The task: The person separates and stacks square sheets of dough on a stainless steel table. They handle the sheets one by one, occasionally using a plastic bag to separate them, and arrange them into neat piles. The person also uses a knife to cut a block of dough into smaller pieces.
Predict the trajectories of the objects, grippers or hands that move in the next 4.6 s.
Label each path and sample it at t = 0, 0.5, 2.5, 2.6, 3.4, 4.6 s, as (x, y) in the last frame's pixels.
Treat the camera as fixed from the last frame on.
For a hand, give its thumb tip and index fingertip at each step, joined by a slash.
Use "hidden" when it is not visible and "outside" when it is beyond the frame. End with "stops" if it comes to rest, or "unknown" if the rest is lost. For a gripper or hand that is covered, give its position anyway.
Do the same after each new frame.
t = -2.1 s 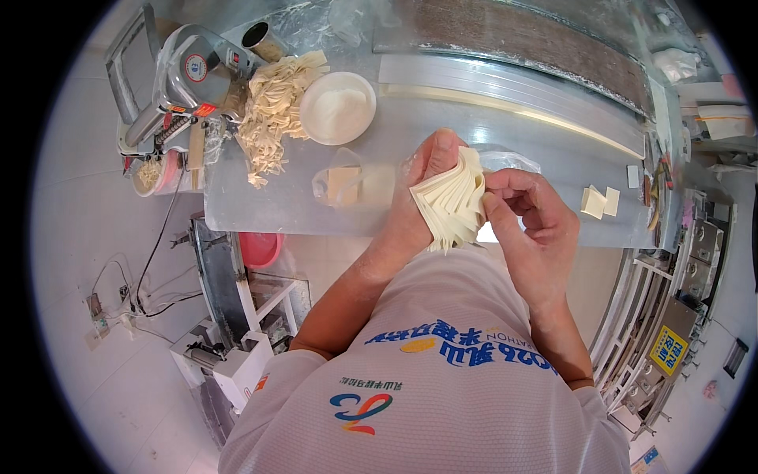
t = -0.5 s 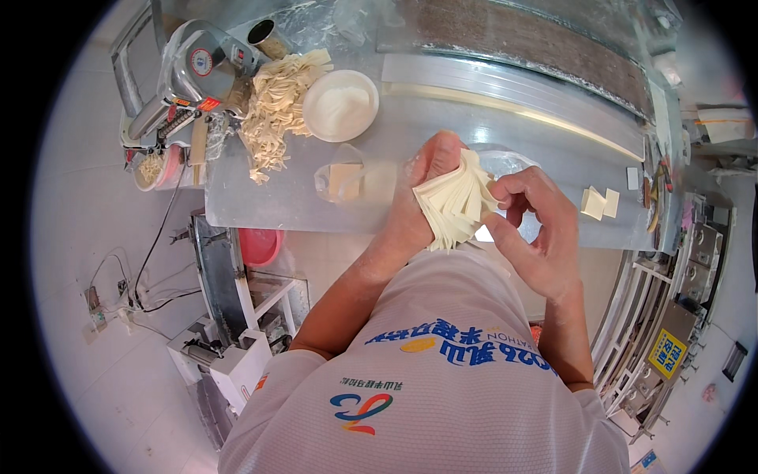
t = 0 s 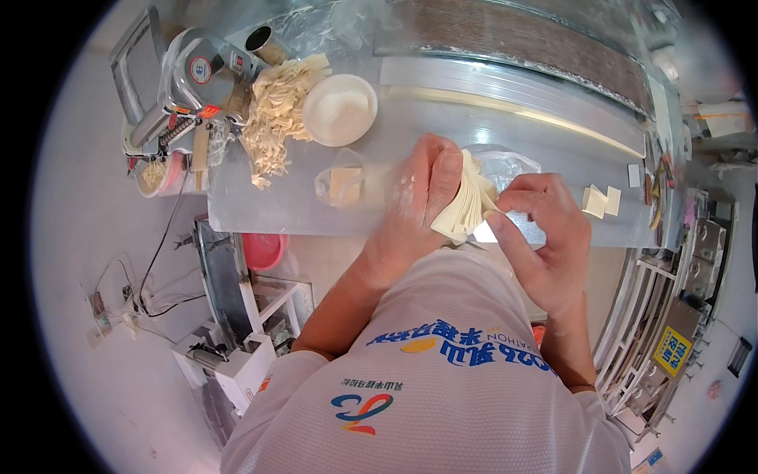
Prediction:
thick stack of square dough sheets: (465, 199) (465, 195) (474, 192) (477, 192) (435, 215) (339, 230)
left hand: (453, 154)/(458, 161) (456, 163)/(451, 159) (468, 200)/(426, 164) (470, 200)/(426, 164) (379, 284)/(376, 184) (195, 322)/(274, 201)
right hand: (494, 220)/(502, 207) (491, 225)/(499, 208) (475, 272)/(473, 212) (473, 274)/(470, 214) (470, 285)/(481, 239) (446, 322)/(465, 299)

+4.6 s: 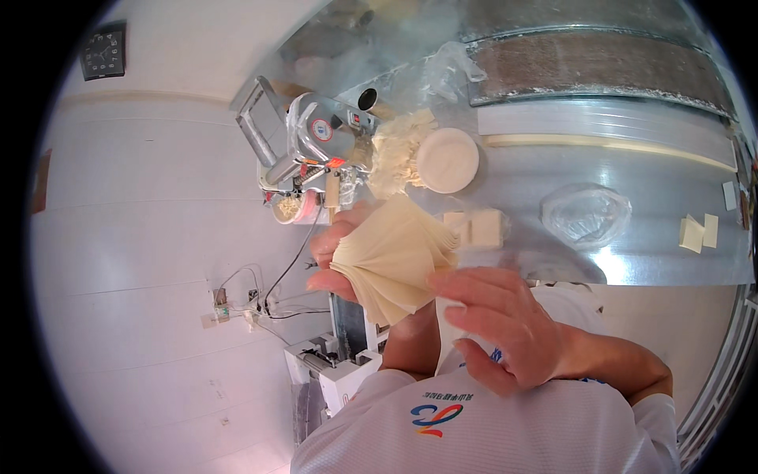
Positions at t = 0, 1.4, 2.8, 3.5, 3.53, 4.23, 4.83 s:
thick stack of square dough sheets: (392, 257) (503, 236) (581, 241) (565, 220) (566, 219) stops
left hand: (303, 293)/(354, 239) (493, 204)/(478, 204) (585, 236)/(586, 235) (570, 222)/(583, 233) (570, 221)/(584, 234) (627, 271)/(624, 276) (693, 231)/(686, 220)
right hand: (470, 334)/(449, 305) (496, 238)/(489, 215) (584, 221)/(585, 221) (567, 209)/(557, 198) (567, 207)/(557, 197) (692, 227)/(691, 220) (703, 221)/(701, 221)

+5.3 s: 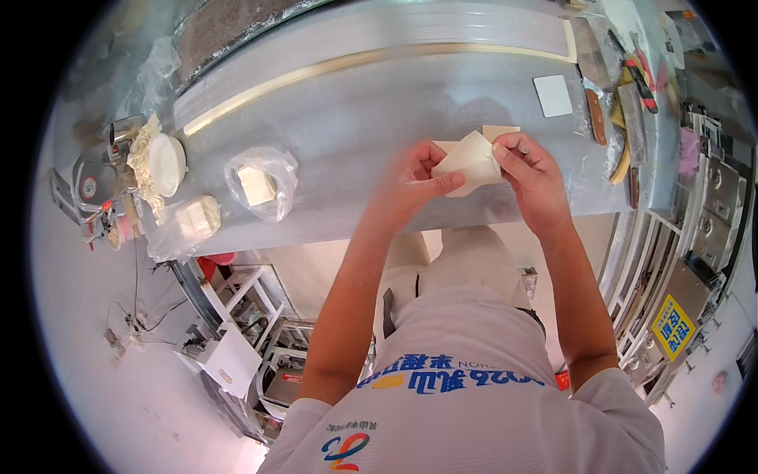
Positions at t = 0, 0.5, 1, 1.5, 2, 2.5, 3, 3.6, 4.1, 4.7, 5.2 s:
thin stack of square dough sheets: (469, 164) (472, 166) (461, 172) (418, 175) (372, 135) (377, 138) (378, 140) (376, 137) (371, 136) (369, 140) (376, 136)
cleaver with wooden handle: (590, 65) (590, 65) (590, 65) (590, 65) (590, 65) (590, 65) (590, 65) (619, 111) (378, 132) (370, 137) (378, 137)
left hand: (463, 176)/(454, 167) (452, 159)/(456, 141) (434, 151)/(438, 153) (390, 153)/(397, 157) (351, 123)/(351, 128) (372, 152)/(370, 125) (378, 153)/(376, 122) (367, 156)/(361, 129) (364, 152)/(369, 132) (368, 155)/(378, 129) (368, 166)/(374, 136)
right hand: (501, 148)/(493, 147) (514, 148)/(500, 140) (496, 180)/(503, 161) (446, 162)/(441, 147) (390, 131)/(398, 113) (430, 141)/(434, 125) (594, 123)/(608, 116) (598, 169)/(606, 159) (414, 191)/(425, 191) (409, 191)/(416, 188) (409, 199)/(412, 186)

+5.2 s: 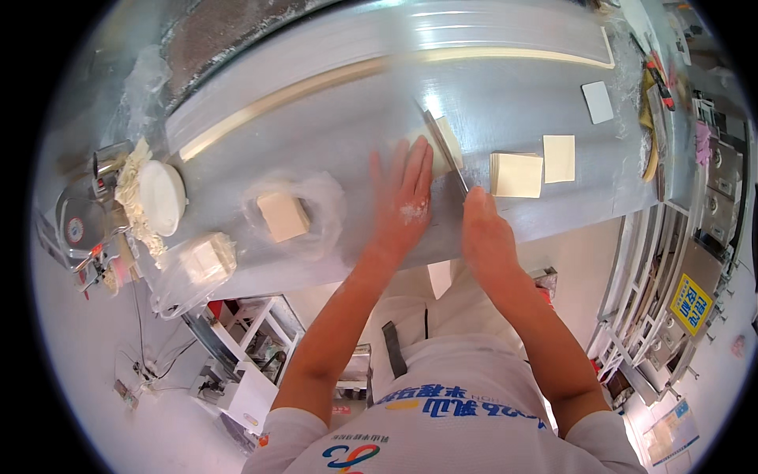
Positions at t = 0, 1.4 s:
left hand: (418, 183)/(428, 149) (422, 166)/(417, 137)

